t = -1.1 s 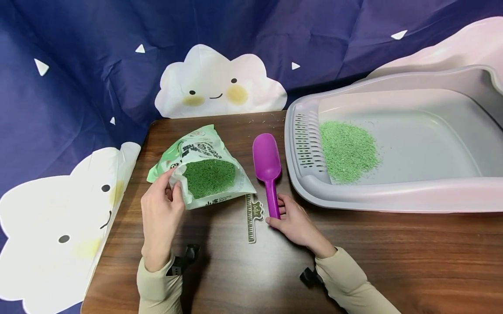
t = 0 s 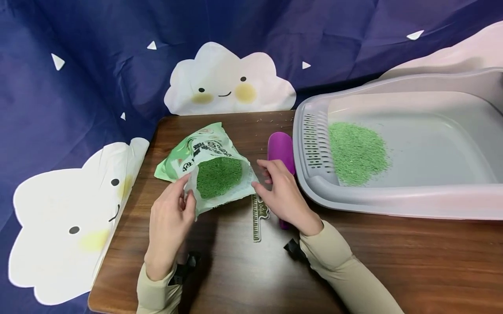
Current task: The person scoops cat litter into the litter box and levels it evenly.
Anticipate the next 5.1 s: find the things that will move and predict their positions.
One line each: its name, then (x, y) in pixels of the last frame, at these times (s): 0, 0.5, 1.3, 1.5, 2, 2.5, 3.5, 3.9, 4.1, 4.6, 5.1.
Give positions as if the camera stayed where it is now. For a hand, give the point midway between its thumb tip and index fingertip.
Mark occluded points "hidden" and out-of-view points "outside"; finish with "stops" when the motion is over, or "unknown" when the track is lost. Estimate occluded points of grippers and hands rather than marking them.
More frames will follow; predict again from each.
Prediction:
left hand: (196, 183) (205, 193) (202, 205) (202, 210) (199, 216) (205, 218) (191, 216) (185, 205) (186, 203) (194, 201) (210, 203)
right hand: (261, 173) (249, 158) (261, 150) (264, 148) (267, 148) (267, 153) (262, 151) (261, 150) stops

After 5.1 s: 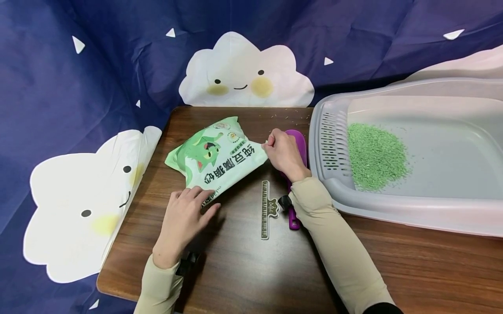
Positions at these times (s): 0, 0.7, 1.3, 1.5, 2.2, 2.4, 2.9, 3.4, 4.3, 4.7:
long bag sealing clip: (267, 210) (267, 210) (267, 210) (267, 210) (267, 210) (265, 210) (263, 208) (251, 190) (222, 196) hidden
left hand: (221, 198) (210, 201) (211, 195) stops
right hand: (272, 146) (273, 144) (275, 148) (274, 156) (275, 201) (279, 207) (272, 203) (267, 195) (242, 189) (237, 185)

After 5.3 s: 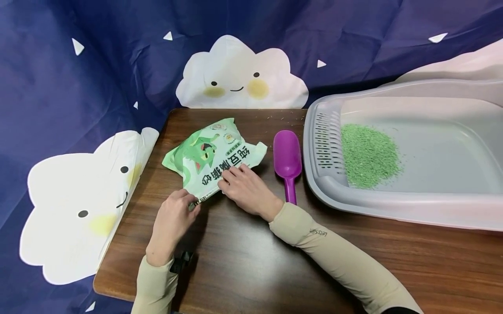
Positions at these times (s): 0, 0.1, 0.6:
right hand: (232, 184) (233, 185) (247, 183)

